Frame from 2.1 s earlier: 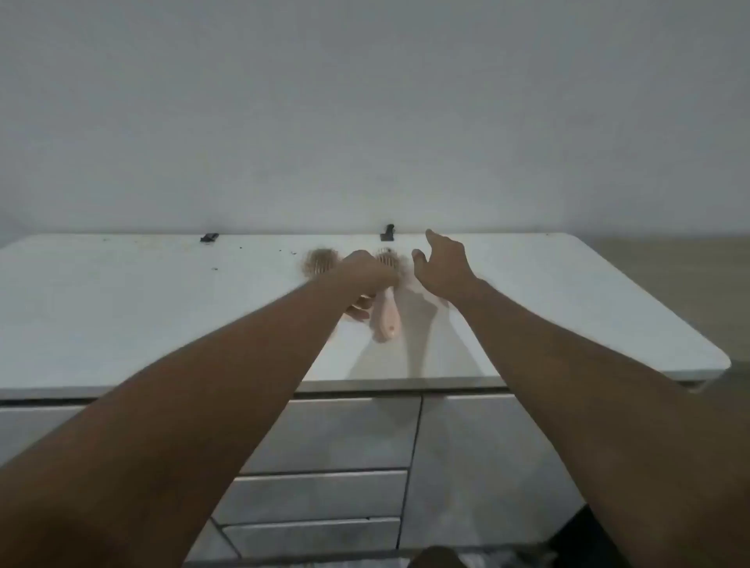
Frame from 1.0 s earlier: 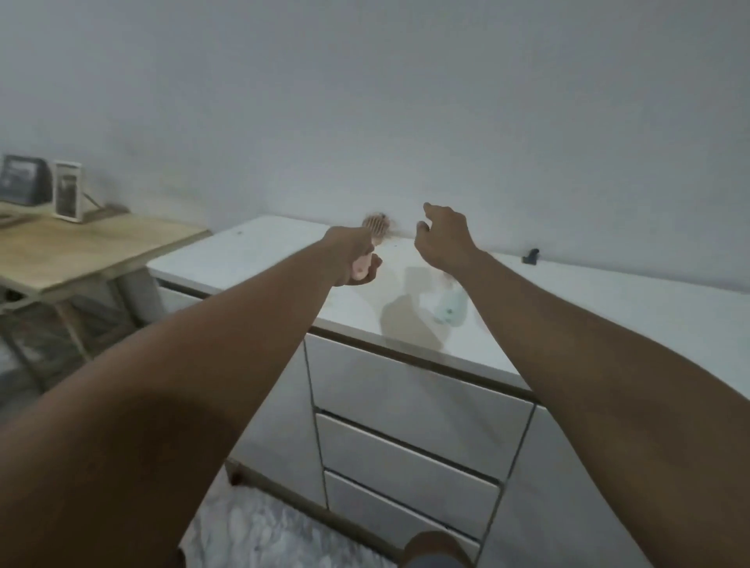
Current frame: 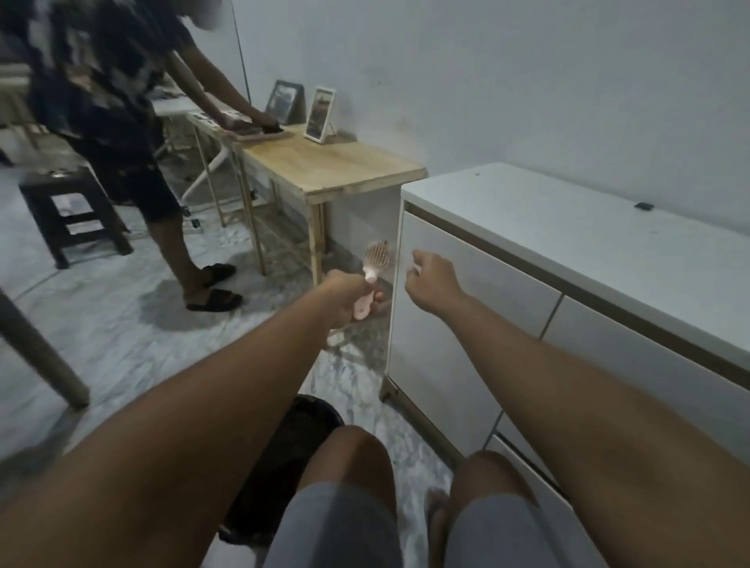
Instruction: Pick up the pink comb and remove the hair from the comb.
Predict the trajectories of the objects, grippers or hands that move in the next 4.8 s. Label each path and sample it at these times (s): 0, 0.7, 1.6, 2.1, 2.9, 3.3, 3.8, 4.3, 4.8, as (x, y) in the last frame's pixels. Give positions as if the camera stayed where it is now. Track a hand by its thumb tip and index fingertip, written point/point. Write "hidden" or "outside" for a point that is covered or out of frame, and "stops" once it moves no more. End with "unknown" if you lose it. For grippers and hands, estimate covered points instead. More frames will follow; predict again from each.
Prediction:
pink hairbrush: (370, 279) (303, 331) (265, 466) (267, 474) (256, 478) (261, 484) (251, 482) (262, 476) (247, 485)
left hand: (372, 289)/(377, 290) (304, 340)/(313, 343) (266, 481)/(275, 475) (267, 490)/(275, 483) (258, 491)/(266, 482) (263, 497)/(271, 485) (255, 493)/(262, 489) (263, 489)/(270, 477) (253, 498)/(258, 490)
right hand: (412, 270)/(417, 255) (335, 317)/(332, 311) (288, 428)/(288, 412) (276, 450)/(279, 442) (303, 464)/(309, 444) (277, 449)/(276, 448) (308, 404)/(306, 404) (276, 445)/(291, 420) (295, 400)/(293, 402)

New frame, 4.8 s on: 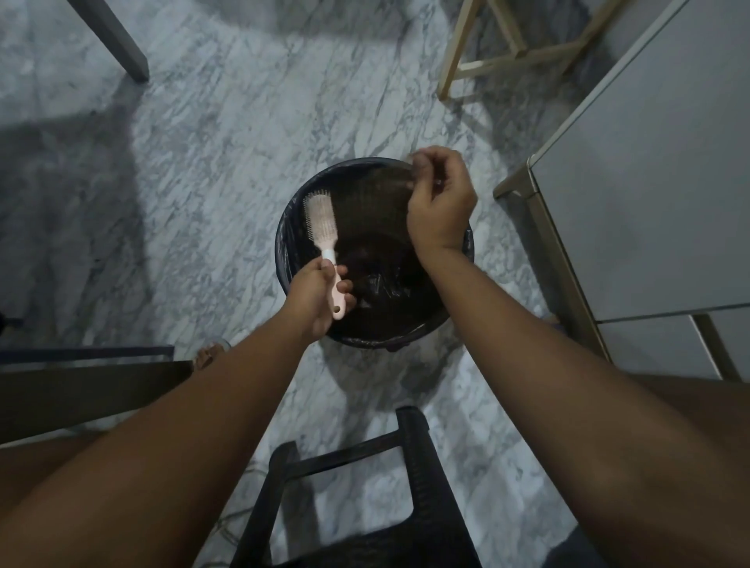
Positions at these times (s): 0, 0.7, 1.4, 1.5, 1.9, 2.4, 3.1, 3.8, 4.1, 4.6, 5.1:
pink hairbrush: (328, 252) (349, 250) (348, 255) (347, 251) (352, 252) (361, 246) (360, 243) (357, 240) (355, 243) (342, 249) (349, 236)
left hand: (334, 269)/(341, 263) (348, 268)/(355, 252) (346, 271)/(353, 257) (345, 269)/(353, 255) (346, 273)/(356, 254) (358, 270)/(371, 263) (359, 266)/(370, 252) (357, 261)/(371, 259) (356, 264)/(368, 259) (342, 270)/(359, 269) (349, 259)/(365, 256)
right hand: (425, 158)/(420, 161) (354, 213)/(374, 186) (410, 144)/(408, 144) (411, 165)/(408, 167) (373, 215)/(398, 193) (378, 212)/(381, 215) (352, 236)/(377, 236) (382, 144)/(381, 159) (391, 200)/(392, 184) (396, 175)/(391, 181) (361, 241)/(371, 197)

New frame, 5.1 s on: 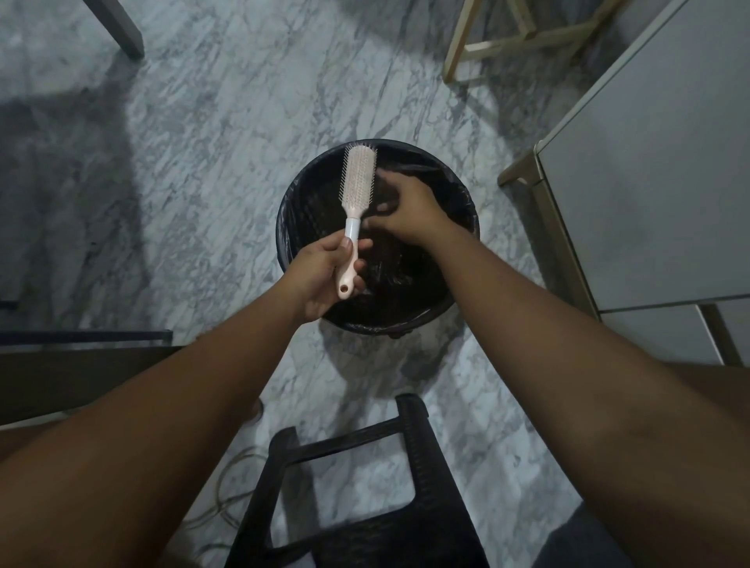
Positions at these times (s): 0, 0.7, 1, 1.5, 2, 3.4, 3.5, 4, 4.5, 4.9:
pink hairbrush: (353, 219) (353, 222) (353, 227) (363, 221) (368, 218) (368, 220) (366, 218) (374, 214) (372, 214) (368, 219)
left hand: (352, 243)/(368, 241) (353, 250)/(366, 242) (353, 253)/(365, 247) (360, 248)/(369, 239) (368, 244)/(378, 239) (368, 244)/(379, 238) (364, 243)/(375, 237) (371, 238)/(380, 231) (371, 240)/(381, 234) (367, 247)/(376, 238)
right hand: (364, 225)/(375, 180) (348, 185)/(369, 165) (372, 178)/(373, 179) (357, 199)/(371, 175) (399, 163)/(394, 171) (387, 213)/(379, 191) (399, 195)/(396, 192) (368, 188)/(379, 182) (417, 170)/(409, 175) (388, 175)/(389, 181)

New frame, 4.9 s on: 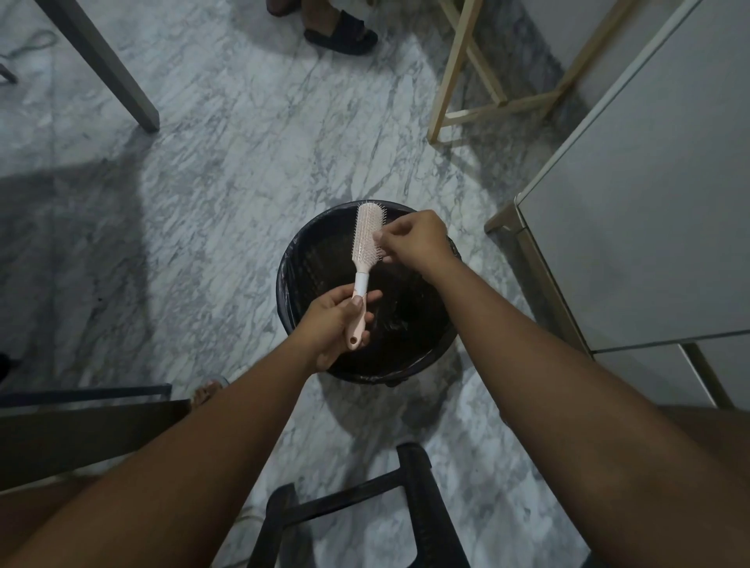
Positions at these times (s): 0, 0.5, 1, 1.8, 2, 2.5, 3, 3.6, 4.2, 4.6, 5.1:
right hand: (379, 235)/(381, 240) (350, 245)/(382, 213) (396, 203)/(393, 224) (410, 223)/(401, 226) (366, 246)/(378, 233) (407, 226)/(395, 227) (389, 237)/(387, 241) (385, 237)/(379, 237) (396, 236)/(390, 240) (415, 233)/(407, 237) (346, 255)/(368, 235)

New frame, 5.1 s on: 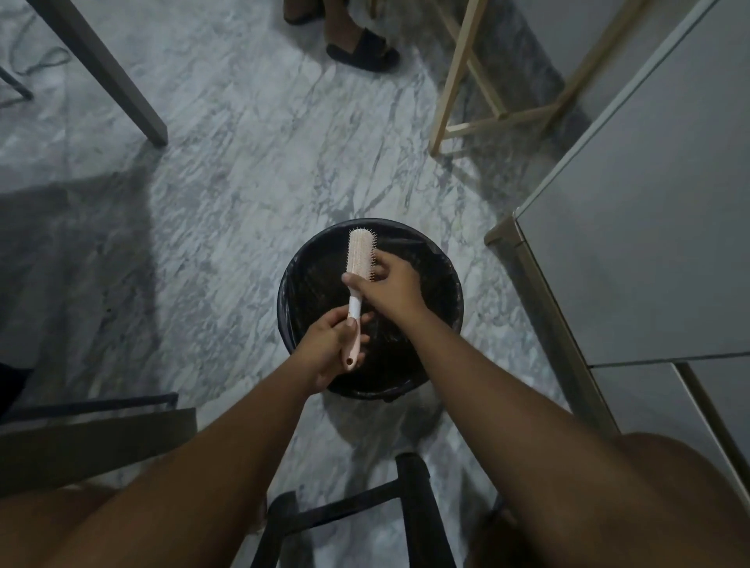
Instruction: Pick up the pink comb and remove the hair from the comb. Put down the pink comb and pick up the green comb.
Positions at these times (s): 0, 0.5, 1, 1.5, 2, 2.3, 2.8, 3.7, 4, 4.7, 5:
pink hairbrush: (356, 297) (355, 297) (445, 66) hidden hidden hidden hidden hidden hidden hidden hidden
left hand: (355, 322)/(364, 310) (355, 319)/(365, 312) (418, 151)/(443, 151) unknown
right hand: (344, 276)/(366, 254) (362, 260)/(371, 260) (543, 33)/(568, 43) unknown

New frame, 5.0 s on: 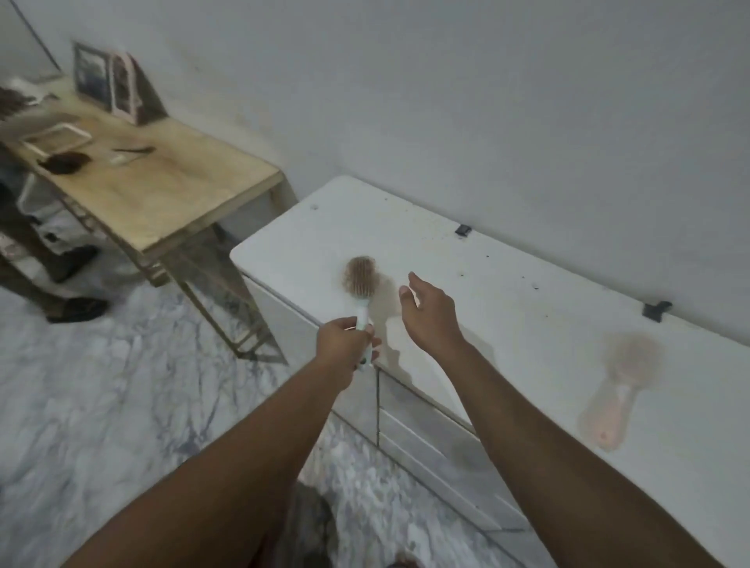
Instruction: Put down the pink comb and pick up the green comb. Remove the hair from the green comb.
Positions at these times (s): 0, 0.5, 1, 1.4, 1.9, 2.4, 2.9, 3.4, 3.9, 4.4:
pale green hairbrush: (362, 310) (177, 382) (163, 485) (180, 523) (187, 532) (195, 538) (185, 541) (195, 529) (198, 522) (181, 533)
left hand: (373, 329)/(367, 325) (180, 399)/(179, 398) (167, 505)/(165, 500) (186, 541)/(184, 532) (187, 553)/(189, 544) (196, 554)/(205, 546) (187, 556)/(194, 547) (196, 551)/(203, 539) (195, 544)/(201, 533) (183, 551)/(188, 541)
right hand: (404, 287)/(411, 275) (198, 359)/(209, 343) (174, 460)/(186, 442) (183, 497)/(187, 480) (177, 519)/(182, 509) (193, 498)/(192, 503) (228, 515)/(235, 503) (195, 494)/(193, 494) (191, 483)/(190, 480) (216, 491)/(213, 484)

